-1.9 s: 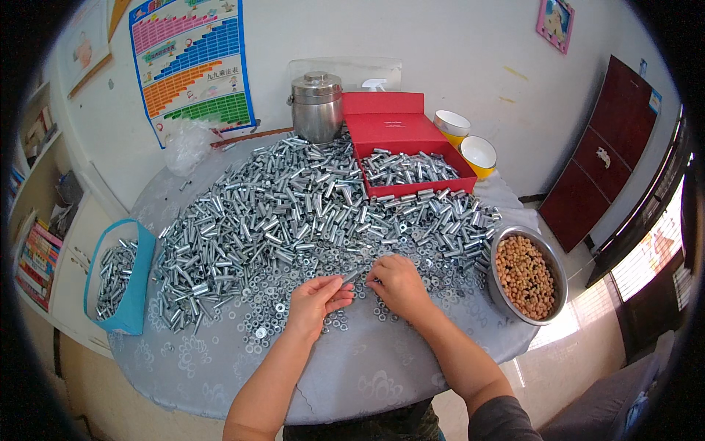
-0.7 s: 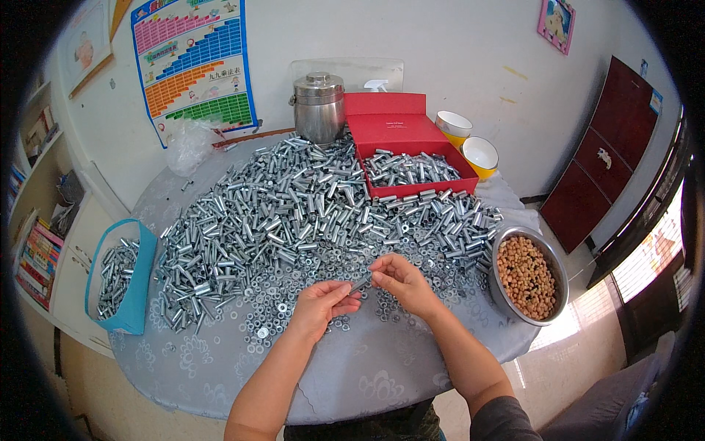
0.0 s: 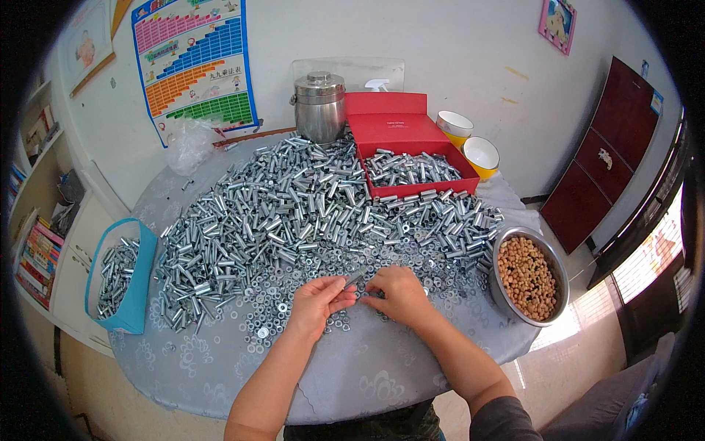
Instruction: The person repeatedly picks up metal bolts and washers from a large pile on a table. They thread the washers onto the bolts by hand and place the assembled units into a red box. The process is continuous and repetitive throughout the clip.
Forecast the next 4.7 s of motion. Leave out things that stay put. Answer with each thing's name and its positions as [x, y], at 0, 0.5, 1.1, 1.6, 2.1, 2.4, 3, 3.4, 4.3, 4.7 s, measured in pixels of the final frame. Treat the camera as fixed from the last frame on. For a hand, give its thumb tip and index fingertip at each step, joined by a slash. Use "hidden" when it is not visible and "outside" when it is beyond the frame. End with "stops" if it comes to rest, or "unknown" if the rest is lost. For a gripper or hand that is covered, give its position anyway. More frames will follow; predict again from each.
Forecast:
metal sleeve bolt: [352, 279] [355, 280] [351, 280] [352, 277] [358, 284] [393, 209] hidden hidden hidden hidden
left hand: [339, 280]/[345, 280] [340, 282]/[346, 281] [337, 279]/[343, 280] [338, 278]/[343, 278] [344, 284]/[348, 280] [334, 273]/[335, 262] [323, 272]/[329, 265] [319, 271]/[324, 266] [344, 285]/[344, 281] [349, 286]/[349, 284]
right hand: [368, 299]/[373, 289] [376, 279]/[375, 266] [383, 267]/[374, 279] [383, 268]/[374, 277] [365, 282]/[359, 280] [403, 208]/[396, 209] [396, 233]/[402, 223] [404, 220]/[400, 214] [371, 275]/[371, 265] [382, 272]/[382, 253]

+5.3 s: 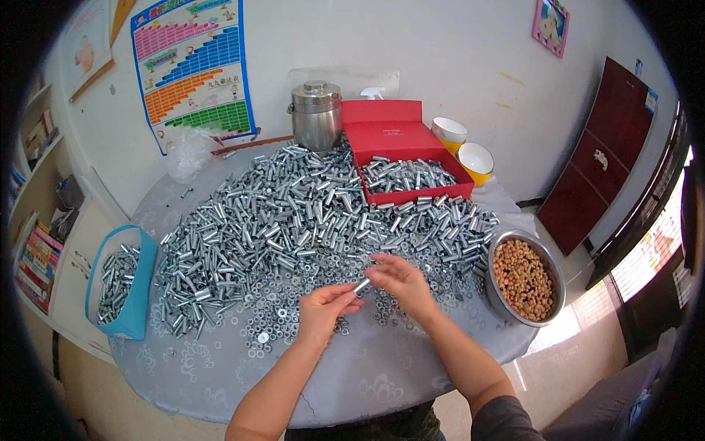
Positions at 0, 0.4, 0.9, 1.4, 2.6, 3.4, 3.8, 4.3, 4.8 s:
small metal nut: hidden hidden hidden hidden hidden [394, 293] [382, 278] [376, 289] hidden
right hand: [374, 276]/[373, 260] [411, 279]/[412, 274] [388, 287]/[393, 275] [377, 297]/[375, 284] [382, 283]/[379, 281] [397, 297]/[395, 286] [386, 286]/[381, 273] [381, 288]/[379, 286] [386, 273]/[377, 282]

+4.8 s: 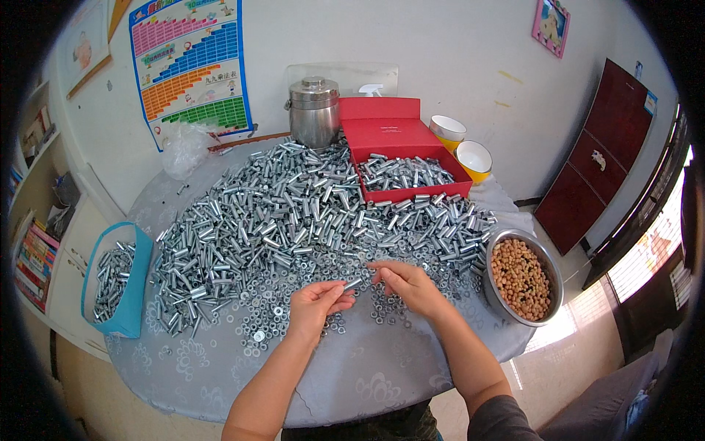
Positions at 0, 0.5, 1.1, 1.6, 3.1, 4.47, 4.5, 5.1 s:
left hand: [339, 287]/[345, 284] [341, 288]/[345, 284] [344, 288]/[348, 284] [331, 279]/[335, 273] [358, 298]/[355, 278] [350, 292]/[350, 280] [350, 292]/[350, 280] [342, 287]/[338, 281]
right hand: [384, 271]/[375, 280] [385, 270]/[375, 282] [368, 287]/[362, 274] [416, 181]/[409, 183] [367, 293]/[365, 288] [410, 274]/[410, 269] [409, 279]/[409, 273] [384, 288]/[383, 286]

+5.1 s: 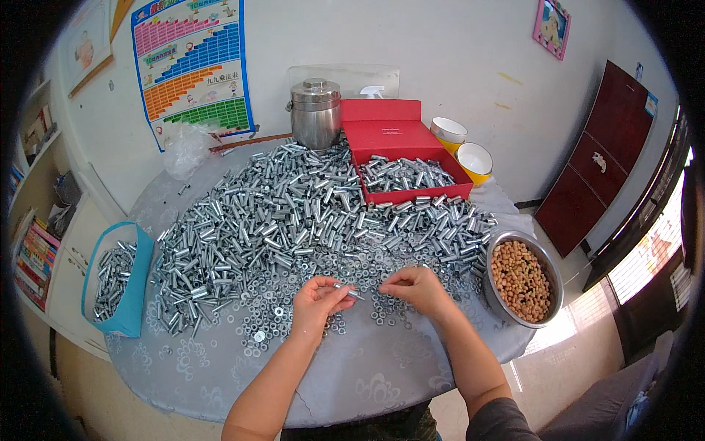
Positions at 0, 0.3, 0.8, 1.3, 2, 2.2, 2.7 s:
small metal washer: [381, 290] [366, 298] hidden hidden hidden hidden hidden
left hand: [343, 288]/[339, 281] [342, 287]/[342, 285] [348, 292]/[354, 292] [341, 287]/[345, 288] [340, 287]/[344, 288] [340, 288]/[344, 288] [346, 291]/[351, 290]
right hand: [385, 289]/[384, 287] [371, 297]/[368, 293] [377, 286]/[373, 276] [396, 281]/[393, 271] [389, 292]/[396, 287] [389, 282]/[394, 279] [376, 291]/[373, 278]

